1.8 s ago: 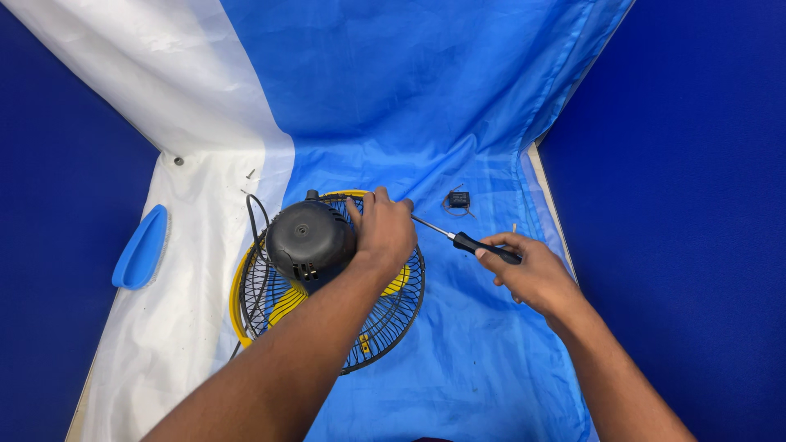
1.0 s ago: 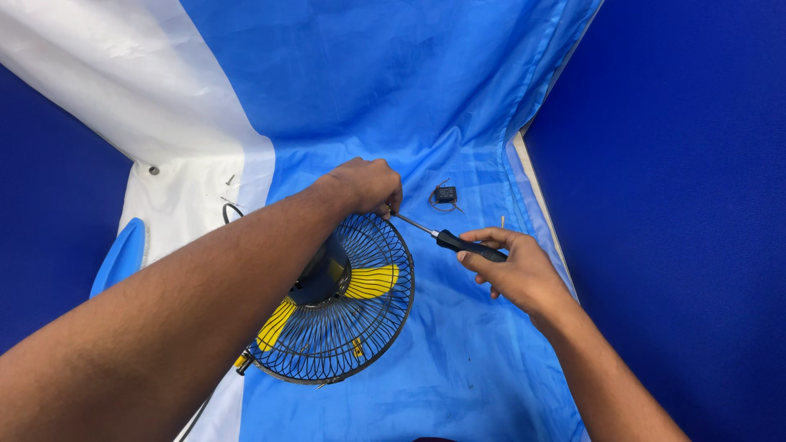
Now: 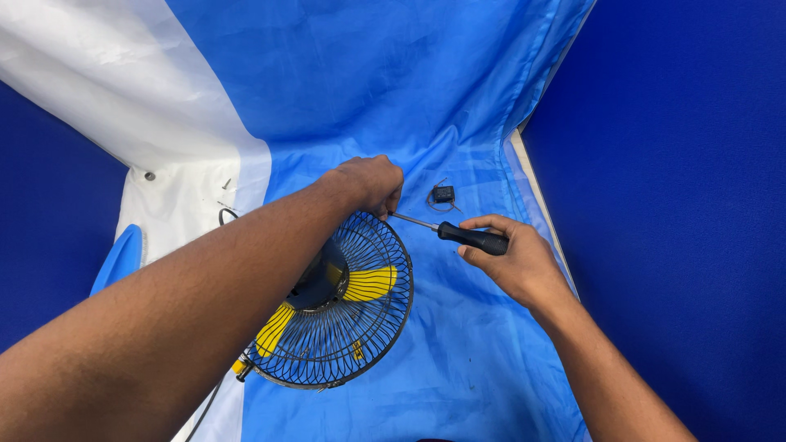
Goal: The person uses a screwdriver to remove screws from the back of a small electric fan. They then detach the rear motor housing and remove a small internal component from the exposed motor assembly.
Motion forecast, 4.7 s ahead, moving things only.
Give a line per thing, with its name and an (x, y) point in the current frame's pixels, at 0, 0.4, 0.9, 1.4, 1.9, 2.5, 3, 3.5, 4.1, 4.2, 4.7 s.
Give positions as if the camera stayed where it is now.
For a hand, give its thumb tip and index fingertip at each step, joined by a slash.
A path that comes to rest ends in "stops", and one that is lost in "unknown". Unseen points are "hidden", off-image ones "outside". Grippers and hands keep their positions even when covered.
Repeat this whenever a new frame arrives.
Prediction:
right hand: (458, 253)/(464, 232) (460, 253)/(464, 240) (469, 243)/(466, 266) (459, 254)/(469, 241) (459, 254)/(464, 245) (460, 254)/(467, 230) (449, 257)/(458, 238) (456, 256)/(460, 237) (461, 252)/(465, 234) (464, 238)/(465, 268) (458, 247)/(459, 251)

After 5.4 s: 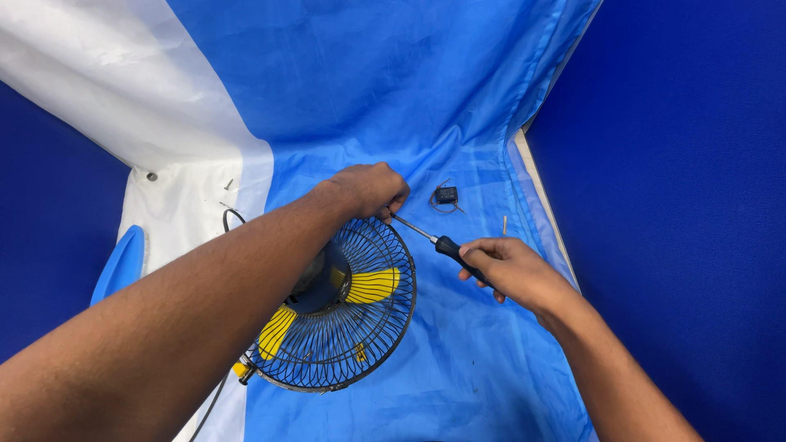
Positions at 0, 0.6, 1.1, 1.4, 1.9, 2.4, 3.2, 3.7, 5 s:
black-handled screwdriver: (446, 246) (446, 250) (450, 246) (442, 246) (451, 242) (458, 244) (460, 248) (466, 236) (459, 250)
left hand: (383, 225)/(388, 211) (381, 222)/(392, 213) (373, 209)/(393, 206) (373, 212)/(389, 212) (382, 220)/(389, 213) (391, 216)/(409, 210) (394, 218)/(412, 219) (393, 218)/(412, 212) (394, 231)/(401, 224)
right hand: (463, 257)/(459, 260) (452, 277)/(457, 256) (455, 269)/(453, 244) (466, 249)/(460, 271) (460, 260)/(457, 241) (468, 266)/(465, 249) (477, 263)/(469, 263) (475, 257)/(472, 246) (470, 255)/(466, 275)

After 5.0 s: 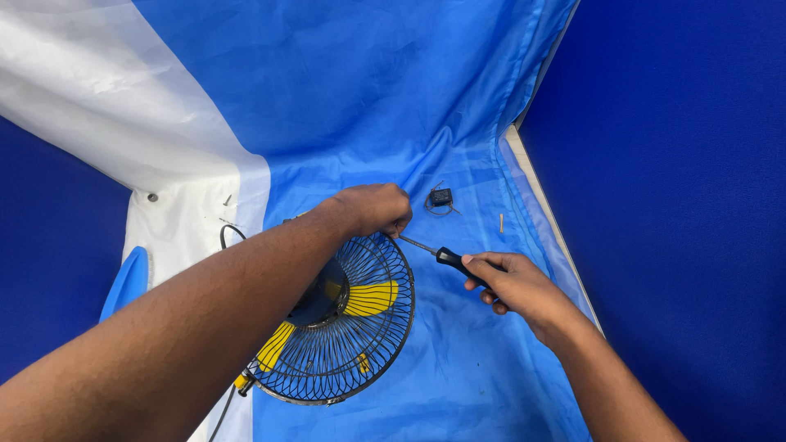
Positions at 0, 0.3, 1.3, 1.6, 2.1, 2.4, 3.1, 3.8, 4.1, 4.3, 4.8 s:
small black and yellow electric fan: (322, 306) (321, 304) (326, 308) (328, 307) (319, 299) (321, 295) (313, 292) stops
black-handled screwdriver: (448, 257) (443, 264) (418, 271) stops
tiny metal fastener: hidden hidden (389, 227) (402, 226) (427, 242) (406, 245) stops
left hand: (389, 239)/(396, 231) (386, 232)/(387, 224) (384, 233)/(387, 221) (396, 232)/(397, 219) (426, 242)/(432, 218) (412, 251)/(409, 226) (402, 288)/(401, 257) stops
right hand: (464, 260)/(462, 279) (459, 266)/(459, 291) (415, 227)/(415, 217) (401, 226)/(400, 230) (438, 241)/(432, 240) (444, 246)/(442, 237) (422, 237)/(413, 228) (425, 226)/(415, 219) (432, 226)/(423, 220) (436, 229)/(427, 223) (444, 208)/(436, 200)

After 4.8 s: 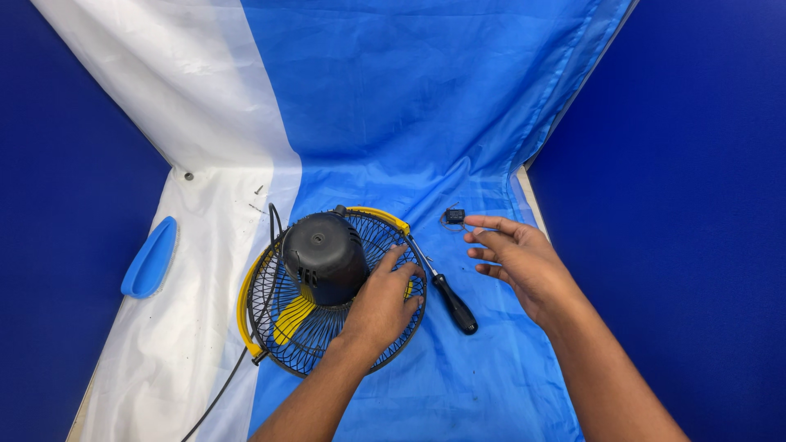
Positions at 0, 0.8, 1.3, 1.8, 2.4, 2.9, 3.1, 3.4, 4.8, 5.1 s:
left hand: (418, 302)/(420, 276) (418, 304)/(418, 277) (419, 302)/(419, 276) (419, 299)/(419, 271) (416, 166)/(417, 148) (388, 203)/(383, 163) (371, 203)/(369, 157) (346, 201)/(345, 153) (361, 196)/(361, 176) (362, 193)/(362, 173)
right hand: (474, 232)/(466, 223) (473, 225)/(465, 217) (493, 195)/(482, 183) (489, 177)/(475, 166) (488, 155)/(476, 143) (479, 187)/(464, 192) (495, 169)/(480, 166) (518, 156)/(504, 155) (485, 191)/(465, 191) (478, 192)/(455, 193)

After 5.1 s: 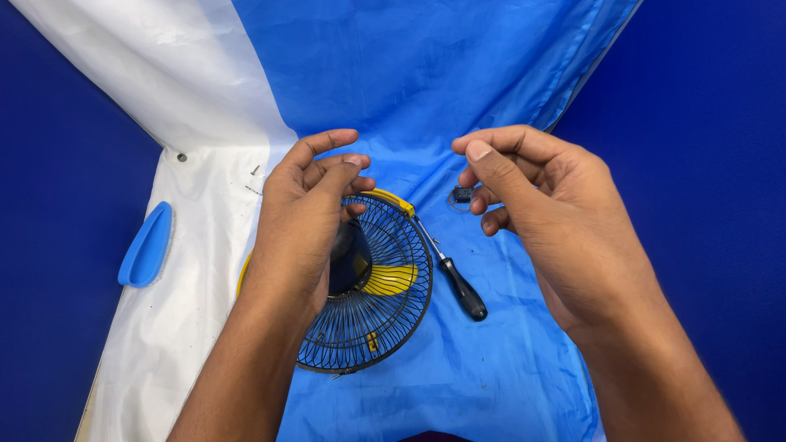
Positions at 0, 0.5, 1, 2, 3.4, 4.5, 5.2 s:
left hand: (357, 158)/(357, 138) (347, 130)/(345, 100) (349, 143)/(346, 106) (357, 199)/(356, 167) (349, 183)/(348, 153) (391, 224)/(391, 201) (386, 221)/(374, 195)
right hand: (477, 152)/(454, 155) (591, 92)/(564, 94) (570, 104)/(545, 105) (465, 184)/(451, 181) (474, 182)/(462, 178) (454, 301)/(470, 286) (453, 301)/(468, 288)

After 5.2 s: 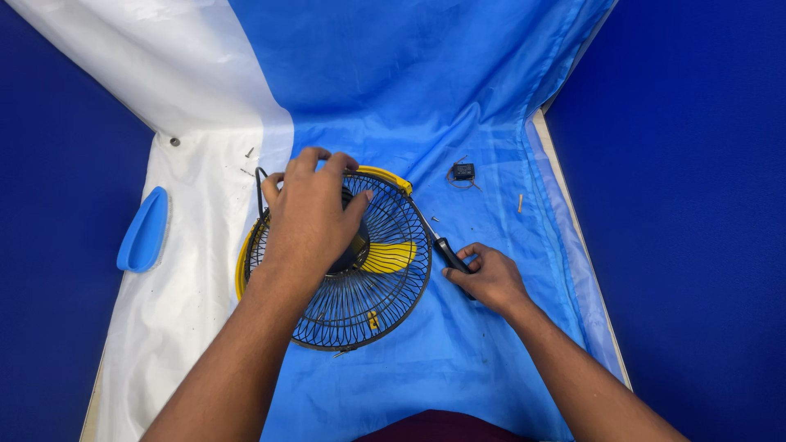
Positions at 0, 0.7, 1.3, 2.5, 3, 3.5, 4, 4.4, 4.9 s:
black-handled screwdriver: (443, 247) (468, 246) (466, 245) (468, 234) (464, 226) (457, 235) (461, 237) (467, 233) (462, 245)
left hand: (366, 196)/(353, 169) (420, 211)/(415, 180) (407, 176)/(399, 173) (398, 189)/(400, 176) (398, 191)/(398, 177) (398, 193)/(397, 178) (396, 195)/(398, 181) (403, 196)/(401, 179) (409, 199)/(405, 184)
right hand: (445, 275)/(460, 262) (481, 265)/(475, 265) (479, 264)/(471, 265) (494, 241)/(483, 254) (483, 234)/(471, 245) (476, 239)/(464, 265) (483, 236)/(467, 265) (471, 253)/(470, 240) (463, 266)/(462, 247)

